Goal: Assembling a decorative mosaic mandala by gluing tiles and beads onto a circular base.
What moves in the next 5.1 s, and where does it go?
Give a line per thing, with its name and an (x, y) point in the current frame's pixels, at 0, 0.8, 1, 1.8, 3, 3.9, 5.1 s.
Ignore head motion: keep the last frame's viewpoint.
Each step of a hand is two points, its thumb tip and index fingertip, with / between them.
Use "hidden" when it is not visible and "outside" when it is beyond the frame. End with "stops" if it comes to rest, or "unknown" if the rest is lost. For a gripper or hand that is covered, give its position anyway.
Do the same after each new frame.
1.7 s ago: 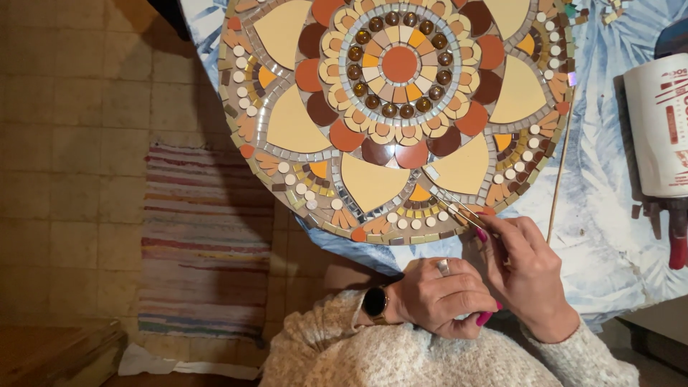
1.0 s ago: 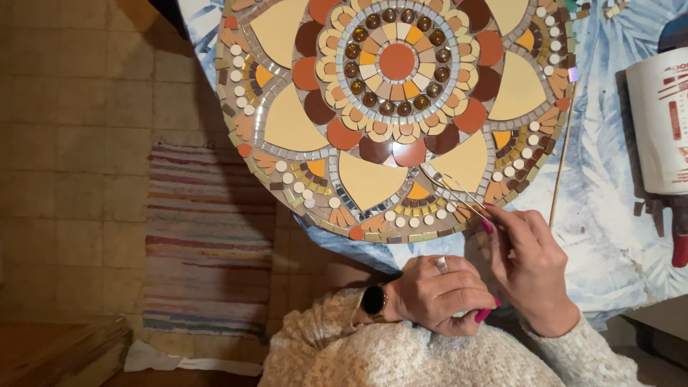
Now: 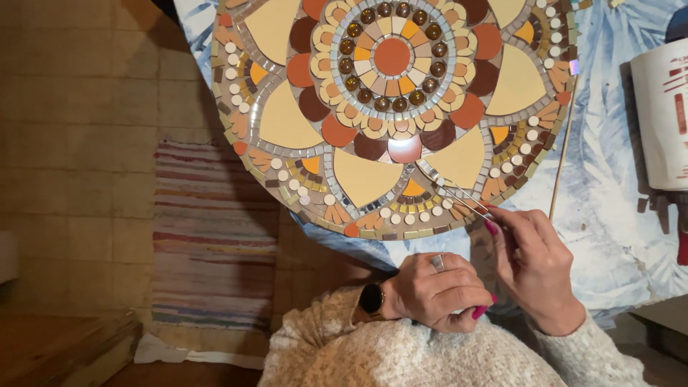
metal tweezers: (471, 204) (487, 211) (488, 209) (489, 203) (492, 208) (500, 207) (505, 208)
left hand: (477, 301)/(485, 296) (482, 298)/(493, 294) (484, 296)/(496, 292) (485, 295)/(496, 289) (487, 293)/(497, 288) stops
right hand: (495, 227)/(493, 207) (517, 229)/(511, 207) (520, 227)/(512, 203) (516, 220)/(512, 202) (526, 225)/(518, 207) (536, 224)/(528, 203) (543, 223)/(532, 204)

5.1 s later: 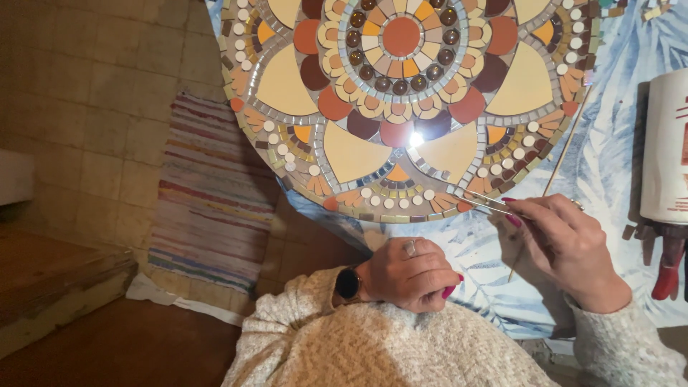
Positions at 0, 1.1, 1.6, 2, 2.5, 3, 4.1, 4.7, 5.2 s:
metal tweezers: (486, 202) (491, 206) (493, 208) (496, 196) (493, 195) (490, 194) (593, 220) (575, 218) (575, 218)
white glue bottle: (667, 147) (667, 147) (667, 147) (667, 147) (667, 147) (667, 147) (667, 147) outside (652, 154)
left hand: (446, 278)/(455, 276) (443, 276)/(453, 276) (444, 275)/(454, 276) (444, 277)/(453, 276) (445, 278)/(455, 276) (445, 276)/(454, 277) (442, 277)/(455, 276) (444, 290)/(451, 279) (455, 294)/(453, 286)
right hand: (523, 223)/(514, 201) (527, 226)/(519, 204) (522, 227)/(515, 207) (526, 216)/(521, 197) (527, 212)/(520, 195) (523, 211)/(518, 193) (577, 217)/(605, 211) (671, 169)/outside unknown

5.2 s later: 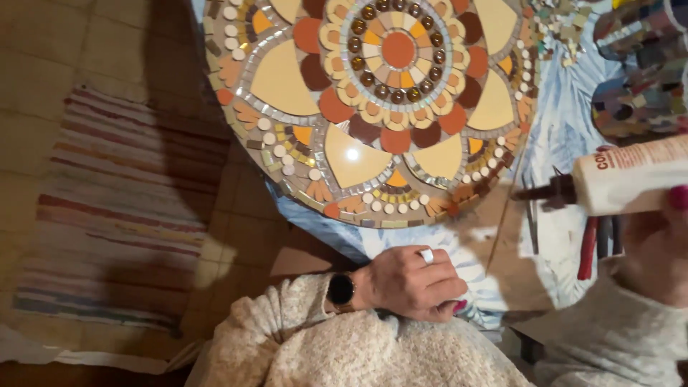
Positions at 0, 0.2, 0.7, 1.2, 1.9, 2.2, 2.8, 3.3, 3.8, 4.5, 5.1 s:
white glue bottle: (575, 172) (577, 179) (523, 172) (526, 158) (519, 164) (501, 164) (494, 167) (499, 171) (500, 173) (507, 176) (519, 181)

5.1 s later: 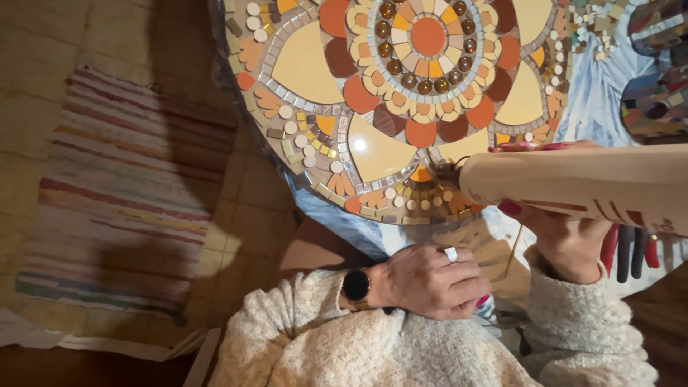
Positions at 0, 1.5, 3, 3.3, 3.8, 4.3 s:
white glue bottle: (578, 183) (610, 193) (635, 205) (659, 166) (605, 146) (621, 165)
wooden skewer: (516, 242) (516, 242) (516, 242) (516, 242) (516, 242) (557, 186)
left hand: (474, 294)/(478, 286) (465, 286)/(472, 279) (460, 293)/(471, 288) (452, 308)/(458, 291) (458, 302)/(472, 291) (462, 303)/(475, 296)
right hand: (496, 205)/(530, 165) (523, 210)/(550, 167) (555, 225)/(610, 175) (651, 181)/(653, 145) (568, 174)/(625, 149) (503, 228)/(516, 233)

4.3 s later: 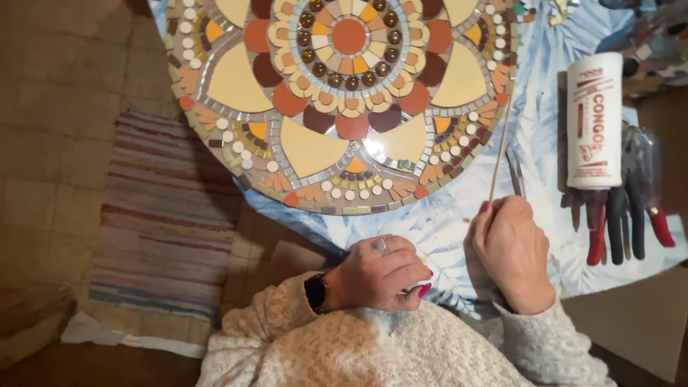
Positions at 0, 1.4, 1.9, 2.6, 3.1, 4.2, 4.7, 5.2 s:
wooden skewer: (500, 156) (517, 201) (522, 204) (529, 206) (529, 210) (528, 216) (533, 217) (527, 218)
left hand: (417, 283)/(424, 275) (410, 261)/(415, 255) stops
right hand: (483, 207)/(501, 212) (470, 208)/(471, 195) (480, 208)/(482, 197) (473, 206)/(476, 193) (477, 210)/(479, 200) (471, 216)/(474, 207) (475, 214)/(478, 204) (470, 211)/(474, 197)

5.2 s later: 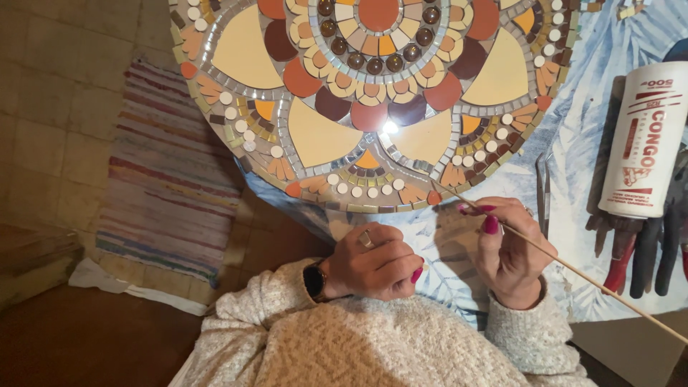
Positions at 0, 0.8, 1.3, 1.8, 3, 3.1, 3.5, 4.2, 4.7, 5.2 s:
white glue bottle: (644, 141) (644, 141) (646, 135) outside (596, 210) (591, 208) (663, 184) (646, 137) (609, 135) (609, 135)
wooden skewer: (557, 259) (545, 254) (501, 160) stops
left hand: (408, 263)/(416, 261) (406, 264)/(414, 261) (400, 271)/(402, 266) (403, 271)/(400, 266) (402, 272)/(402, 264) stops
right hand: (488, 221)/(495, 207) (586, 234)/(581, 230) (617, 177)/outside outside (536, 213)/(654, 218) (533, 213)/(653, 213) outside/(657, 169) (626, 162)/outside (443, 174)/(439, 158) (394, 145)/(398, 120)

